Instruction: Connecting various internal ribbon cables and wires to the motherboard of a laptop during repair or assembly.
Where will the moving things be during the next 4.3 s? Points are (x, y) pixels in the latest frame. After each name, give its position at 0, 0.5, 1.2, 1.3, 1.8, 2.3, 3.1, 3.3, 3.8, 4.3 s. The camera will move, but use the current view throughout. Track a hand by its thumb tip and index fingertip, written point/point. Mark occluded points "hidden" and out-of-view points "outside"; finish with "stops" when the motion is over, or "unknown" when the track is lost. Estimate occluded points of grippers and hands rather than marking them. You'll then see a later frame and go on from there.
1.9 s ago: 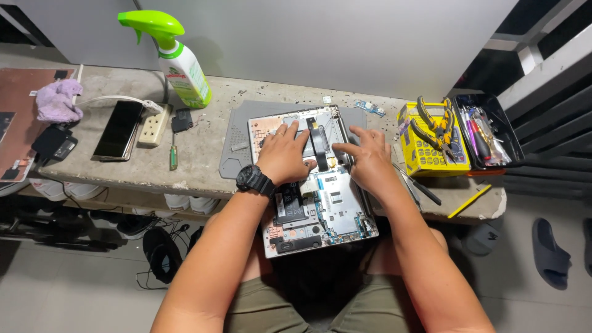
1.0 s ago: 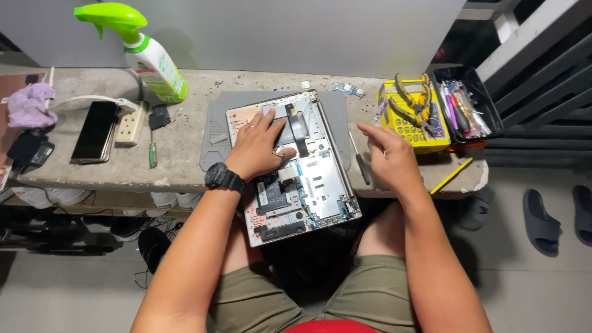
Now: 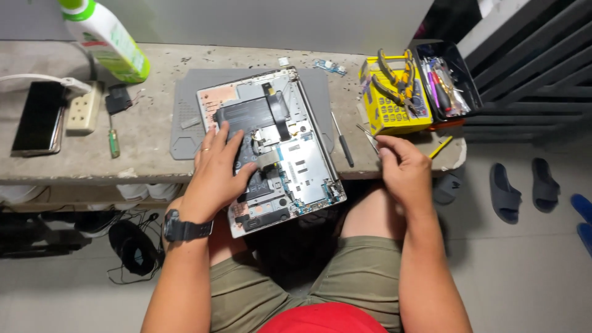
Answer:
opened laptop with exposed internals: (271, 152) (273, 151) (272, 151) (271, 150) (269, 149) (269, 148) (262, 147) (258, 151) stops
black precision screwdriver: (343, 142) (343, 134) (326, 94) (317, 92) (298, 35) (272, 45) (317, 121) (318, 148) (312, 153) (314, 154)
left hand: (254, 167)/(242, 134) (251, 168)/(242, 141) (226, 157)/(220, 142) (220, 154)/(215, 139) (213, 147)/(212, 142) (215, 147)/(216, 144) (201, 152)/(203, 147) (231, 175)/(231, 169) (277, 185)/(273, 168) (275, 180)/(272, 175)
right hand: (383, 149)/(377, 137) (350, 150)/(353, 135) (330, 90)/(325, 65) (316, 86)/(314, 71) (287, 46)/(294, 41) (267, 57)/(267, 51) (303, 132)/(306, 123) (304, 158)/(309, 150) (299, 160)/(303, 152) (300, 162)/(305, 154)

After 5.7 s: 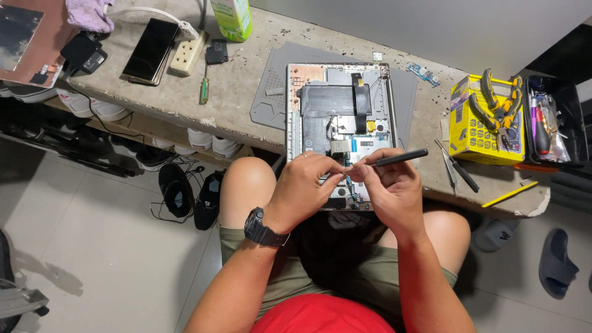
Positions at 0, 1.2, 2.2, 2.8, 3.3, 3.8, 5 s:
black precision screwdriver: (388, 161) (342, 170) (324, 174) (319, 170) (320, 170) (324, 172) (433, 99)
left hand: (342, 173)/(342, 174) (288, 172)/(278, 155) (320, 188)/(318, 179) (321, 184)/(319, 180) (320, 188)/(318, 179) (318, 188)/(322, 177) (294, 160)/(287, 146)
right hand: (360, 166)/(366, 160) (329, 179)/(328, 170) (321, 175)/(320, 178) (323, 166)/(312, 148) (322, 166)/(307, 147) (319, 172)/(312, 156) (414, 100)/(416, 95)

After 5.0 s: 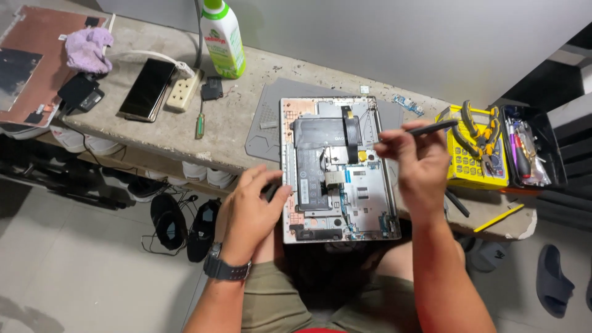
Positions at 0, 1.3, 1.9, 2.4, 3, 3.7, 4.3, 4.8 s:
black precision screwdriver: (418, 131) (367, 67) (363, 71) (362, 77) (383, 86) (332, 90) (324, 93) (323, 94)
left hand: (289, 191)/(282, 177) (353, 131)/(339, 115) (352, 133)/(338, 115) (357, 141)/(336, 119) (301, 116)/(320, 92) (272, 125)/(283, 111) stops
right hand: (401, 133)/(403, 128) (356, 73)/(360, 66) (352, 78)/(356, 70) (346, 85)/(352, 76) (362, 96)/(366, 88) (318, 99)/(324, 90) (313, 101)/(317, 92) (313, 103)/(317, 94)

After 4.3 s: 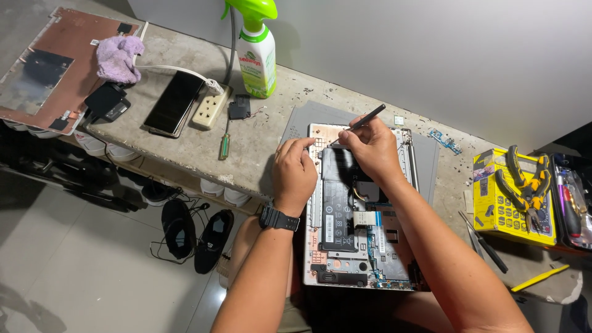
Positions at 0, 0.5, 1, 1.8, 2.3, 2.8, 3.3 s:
black precision screwdriver: (358, 125) (357, 126) (347, 127) (338, 125) (337, 132) (340, 127) (336, 131)
left hand: (301, 152)/(313, 141) (302, 152)/(314, 141) (303, 153)/(314, 142) (335, 143)/(334, 143) (334, 141)/(335, 145) (332, 147)/(330, 145) (330, 144)/(328, 148)
right hand: (345, 132)/(351, 123) (345, 134)/(349, 125) (342, 137)/(340, 127) (336, 132)/(344, 95) (342, 124)/(333, 96) (344, 124)/(336, 92) (339, 124)/(327, 104)

